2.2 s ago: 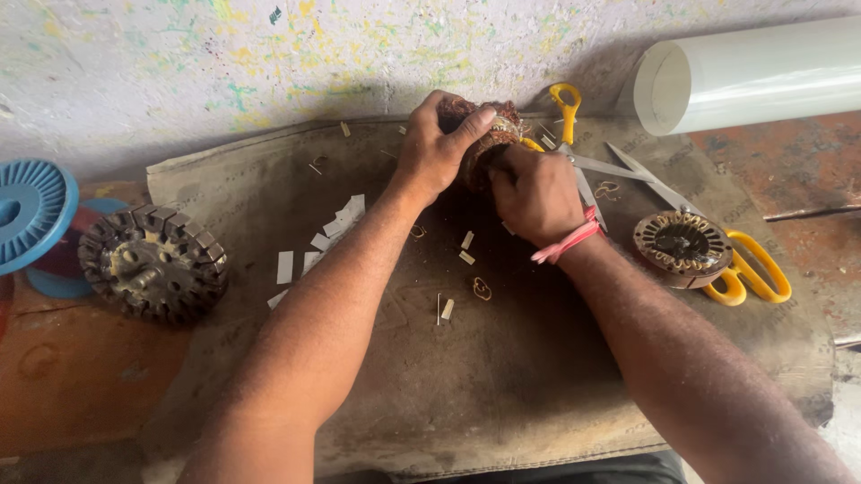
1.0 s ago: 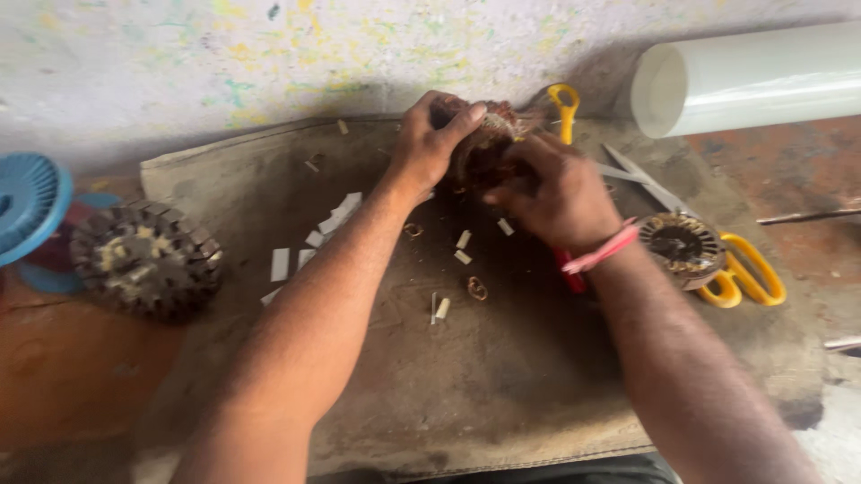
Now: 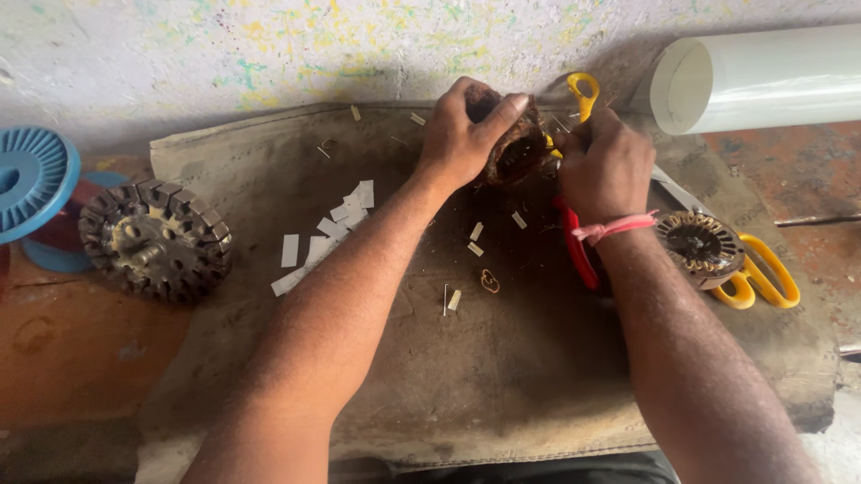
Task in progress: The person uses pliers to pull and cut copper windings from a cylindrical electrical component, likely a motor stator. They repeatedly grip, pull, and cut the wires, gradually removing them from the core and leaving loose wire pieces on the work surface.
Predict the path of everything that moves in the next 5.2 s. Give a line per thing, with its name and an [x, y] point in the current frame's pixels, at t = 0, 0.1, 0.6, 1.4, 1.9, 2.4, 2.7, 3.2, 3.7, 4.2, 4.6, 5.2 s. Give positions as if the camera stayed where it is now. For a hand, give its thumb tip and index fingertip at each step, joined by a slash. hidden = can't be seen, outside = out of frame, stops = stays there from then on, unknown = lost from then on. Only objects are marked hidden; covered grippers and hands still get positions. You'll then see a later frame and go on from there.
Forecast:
red-handled pliers: [577, 235] [577, 235] [577, 235] [577, 235] [577, 235] [577, 235] [577, 235] [577, 235] [586, 211] [642, 230] [612, 213] [585, 198]
left hand: [517, 106]/[493, 115] [520, 117]/[494, 117] [514, 121]/[488, 109] [519, 118]/[497, 107] [523, 127]/[509, 129] [525, 130]/[516, 125] [525, 131]/[517, 134] [525, 131]/[519, 124] [514, 120]/[494, 142] [509, 123]/[502, 142] [506, 125]/[498, 142] [512, 127]/[506, 139]
right hand: [565, 135]/[578, 141] [568, 136]/[576, 143] [550, 153]/[543, 115] [529, 161]/[533, 107] [533, 176]/[538, 111] [528, 173]/[538, 114] [521, 169]/[564, 81] [535, 171]/[549, 87] [564, 217]/[612, 204] [618, 242]/[623, 237] [604, 240]/[600, 204] [559, 226]/[588, 196]

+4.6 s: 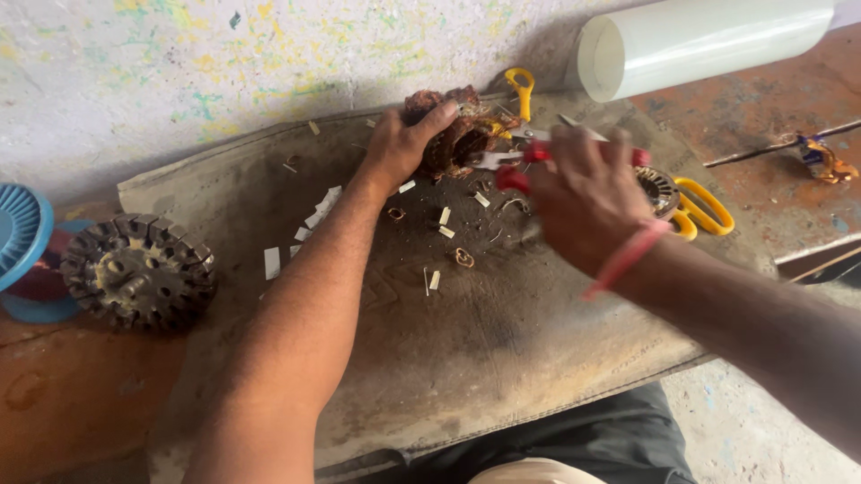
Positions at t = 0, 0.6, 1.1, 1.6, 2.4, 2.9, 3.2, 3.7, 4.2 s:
red-handled pliers: [545, 164] [522, 157] [507, 175] [502, 175] [499, 187] [531, 206] [545, 206] [551, 202] [521, 163]
left hand: [449, 113]/[448, 133] [455, 114]/[453, 129] [451, 108]/[438, 132] [456, 119]/[449, 135] [459, 114]/[451, 129] [465, 118]/[451, 125] [461, 108]/[428, 117] [450, 107]/[448, 124] [451, 107]/[411, 108]
right hand: [550, 198]/[542, 169] [511, 194]/[530, 164] [488, 181]/[486, 184] [514, 198]/[522, 178] [490, 180]/[490, 192] [515, 230]/[542, 247] [543, 207]/[536, 215] [539, 216]/[534, 219] [493, 188]/[476, 153]

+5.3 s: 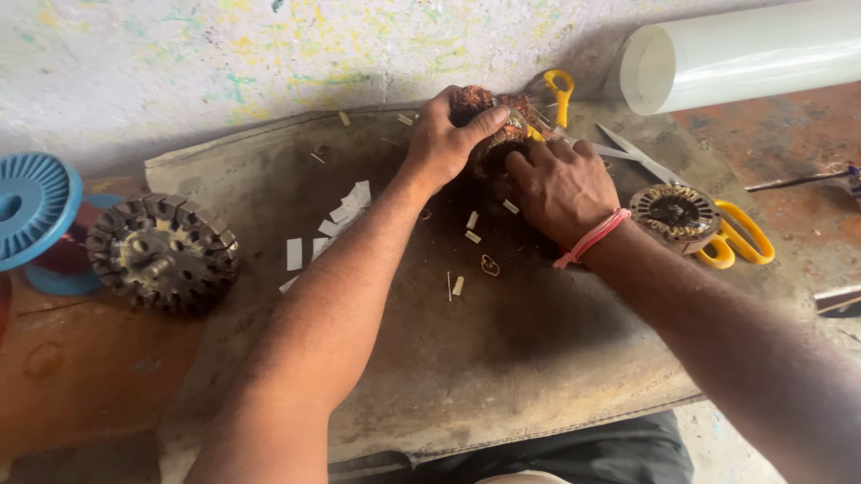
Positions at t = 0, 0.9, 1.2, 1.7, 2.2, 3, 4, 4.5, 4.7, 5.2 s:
red-handled pliers: [560, 171] [560, 171] [560, 171] hidden hidden [582, 202] [579, 174] [556, 171] [534, 175] [546, 196]
left hand: [496, 121]/[483, 109] [504, 117]/[485, 105] [498, 111]/[485, 112] [499, 112]/[485, 110] [493, 113]/[483, 111] [503, 122]/[486, 141] [497, 115]/[452, 128] [500, 120]/[471, 129] [507, 111]/[460, 116] [493, 114]/[453, 122]
right hand: [514, 186]/[523, 170] [495, 192]/[527, 175] [489, 182]/[512, 174] [499, 191]/[522, 176] [524, 197]/[521, 189] [585, 218]/[595, 218] [565, 205]/[584, 191] [540, 203]/[557, 184] [533, 197]/[548, 193] [528, 191]/[527, 199]

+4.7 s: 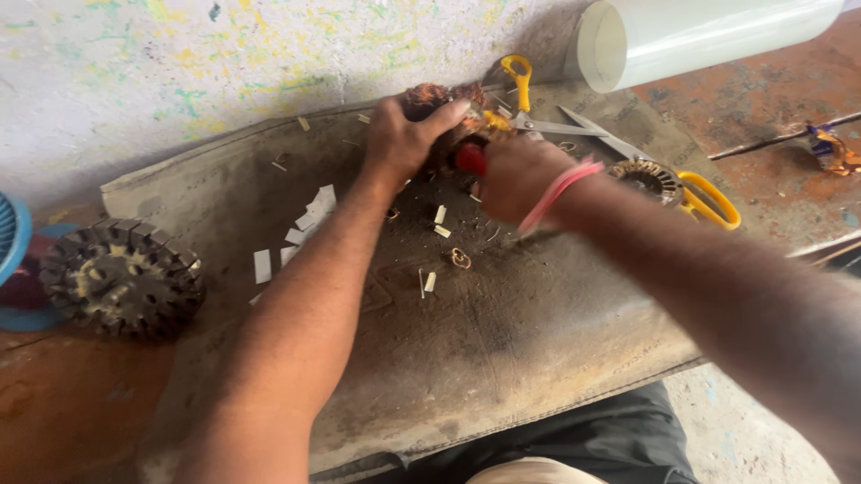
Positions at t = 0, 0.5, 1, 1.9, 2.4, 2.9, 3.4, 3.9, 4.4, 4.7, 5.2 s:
red-handled pliers: [487, 164] [500, 183] [544, 208] [530, 202] [519, 198] [519, 198] [519, 198] [519, 198] [519, 198] [519, 198] [506, 172]
left hand: [459, 101]/[415, 110] [445, 105]/[409, 117] [448, 99]/[429, 132] [437, 99]/[423, 94] [450, 96]/[421, 65] [442, 95]/[435, 78] [446, 99]/[434, 78] [443, 97]/[431, 76] [450, 99]/[434, 79] [446, 98]/[435, 80] [435, 92]/[421, 81]
right hand: [493, 186]/[510, 180] [488, 180]/[489, 189] [545, 203]/[530, 205] [475, 200]/[471, 161] [472, 164]/[472, 156] [470, 163]/[471, 155] [469, 162]/[472, 138] [466, 166]/[460, 150] [459, 175]/[451, 156] [463, 155]/[465, 149] [498, 175]/[527, 156]

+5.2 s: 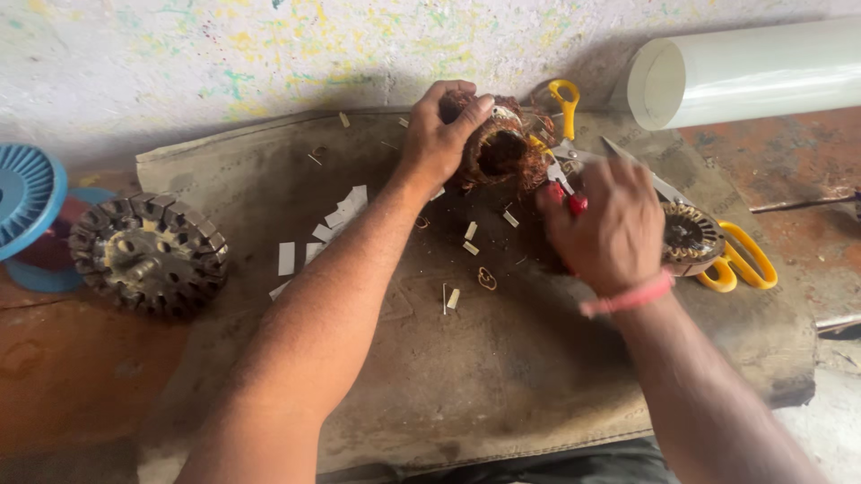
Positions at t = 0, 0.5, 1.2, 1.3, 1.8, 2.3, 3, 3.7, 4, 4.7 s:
red-handled pliers: [568, 204] [599, 189] [549, 215] [549, 212] [524, 226] [553, 227] stops
left hand: [489, 105]/[473, 91] [468, 86]/[455, 92] [491, 102]/[466, 101] [504, 109]/[475, 102] [480, 87]/[481, 90] [474, 93]/[465, 101] [491, 105]/[466, 93] [489, 96]/[462, 99] [484, 94]/[461, 97] [491, 95]/[458, 89]
right hand: [542, 198]/[576, 184] [584, 225]/[590, 230] [561, 242]/[569, 220] [557, 235]/[569, 222] [553, 239]/[525, 228] [598, 224]/[554, 191] [515, 210]/[536, 139] [566, 131]/[591, 121] [474, 203]/[496, 139] [521, 173]/[532, 159]

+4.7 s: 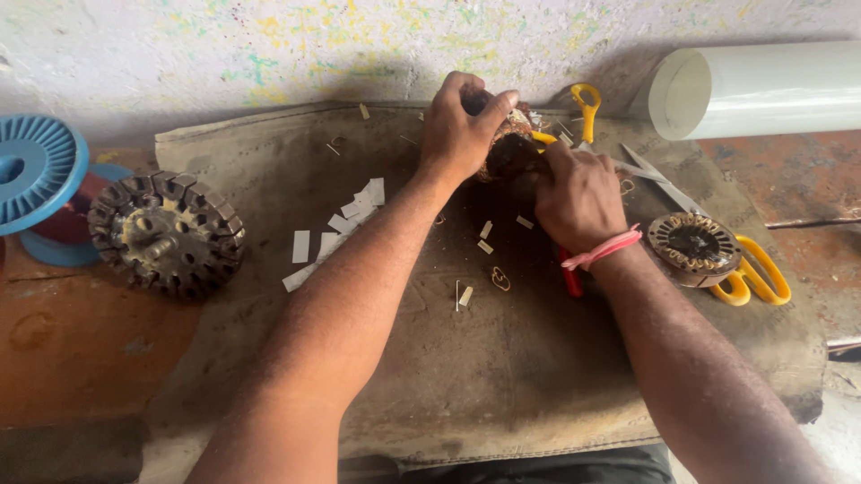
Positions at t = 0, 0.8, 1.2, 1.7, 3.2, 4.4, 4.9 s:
motor stator with copper windings: [500, 137] [497, 137] [500, 135] [498, 136] [512, 143] stops
tangled bundle of copper wire: hidden hidden hidden hidden [620, 185] [593, 176] [593, 176]
left hand: [516, 98]/[483, 90] [507, 95]/[478, 97] [508, 93]/[477, 94] [504, 95]/[479, 97] [531, 115]/[501, 96] [532, 133]/[521, 138] [531, 130]/[526, 128]
right hand: [541, 178]/[553, 165] [508, 203]/[530, 167] [500, 195]/[508, 179] [504, 189]/[526, 185] [528, 165]/[545, 156] [489, 256]/[512, 249] [505, 223]/[525, 221]

